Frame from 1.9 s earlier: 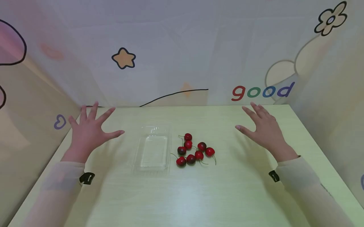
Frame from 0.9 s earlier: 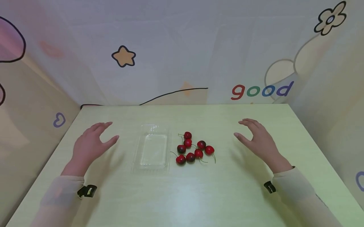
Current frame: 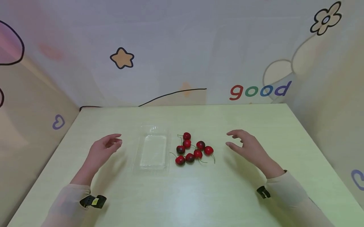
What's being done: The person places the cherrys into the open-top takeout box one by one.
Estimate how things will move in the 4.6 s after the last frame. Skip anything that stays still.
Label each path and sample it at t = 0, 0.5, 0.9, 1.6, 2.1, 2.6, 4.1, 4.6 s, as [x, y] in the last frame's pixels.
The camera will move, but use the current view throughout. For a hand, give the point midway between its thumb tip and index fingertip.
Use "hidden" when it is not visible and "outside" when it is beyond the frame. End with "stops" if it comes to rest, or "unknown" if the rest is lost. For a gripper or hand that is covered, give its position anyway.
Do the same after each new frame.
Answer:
red cherry with stem: [209, 151] [209, 151] [209, 151] [209, 151] [209, 151] [209, 150] [211, 146] [210, 142]
left hand: [128, 137] [132, 142] [135, 145] [137, 147] stops
right hand: [226, 137] [218, 143] [214, 146] [211, 147] [209, 148] [208, 148] [210, 144] [209, 141]

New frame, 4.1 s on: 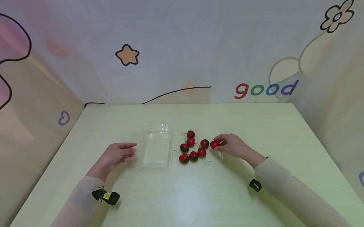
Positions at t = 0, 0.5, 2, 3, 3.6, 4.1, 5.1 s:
red cherry with stem: [215, 145] [214, 141] [193, 128] [174, 123] [158, 125] [151, 128] [150, 133]
right hand: [214, 143] [213, 140] [194, 127] [176, 122] [161, 124] [155, 127] [153, 132]

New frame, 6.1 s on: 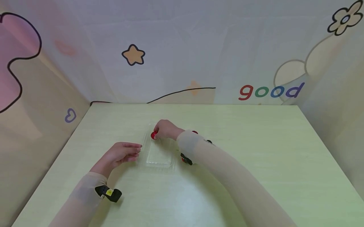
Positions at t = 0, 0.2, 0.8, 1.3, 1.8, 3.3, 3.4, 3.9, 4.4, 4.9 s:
right hand: [159, 134] [159, 134] [158, 134] [158, 133] [158, 133] [161, 127] [161, 127] [170, 127] [186, 131] [197, 138]

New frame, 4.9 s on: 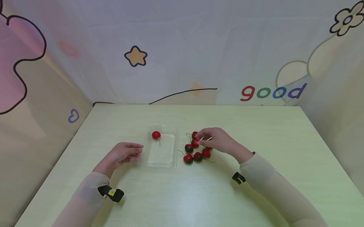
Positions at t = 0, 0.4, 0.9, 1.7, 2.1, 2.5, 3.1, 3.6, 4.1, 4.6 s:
red cherry with stem: [206, 153] [206, 153] [206, 153] [206, 153] [206, 154] [206, 154] [207, 150] [200, 143] [186, 140] [173, 141]
right hand: [198, 139] [204, 143] [206, 149] [205, 151] [205, 151] [205, 151] [206, 148] [200, 141] [188, 139] [175, 139]

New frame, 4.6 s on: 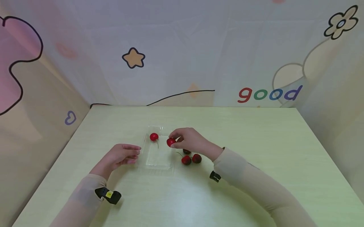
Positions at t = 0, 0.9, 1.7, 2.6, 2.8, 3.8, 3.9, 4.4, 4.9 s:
red cherry with stem: [171, 143] [159, 143] [154, 142] [153, 142] [153, 143] stops
right hand: [173, 141] [161, 141] [157, 140] stops

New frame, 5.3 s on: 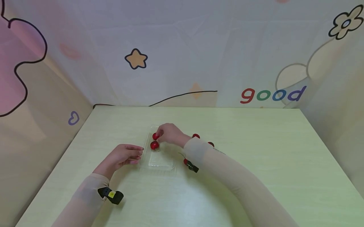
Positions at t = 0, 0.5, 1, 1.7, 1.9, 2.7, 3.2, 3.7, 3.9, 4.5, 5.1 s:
right hand: [161, 137] [167, 132] [177, 133] [189, 140] [193, 143] [203, 150] [203, 156] [199, 157] [198, 157] [201, 153] [199, 152]

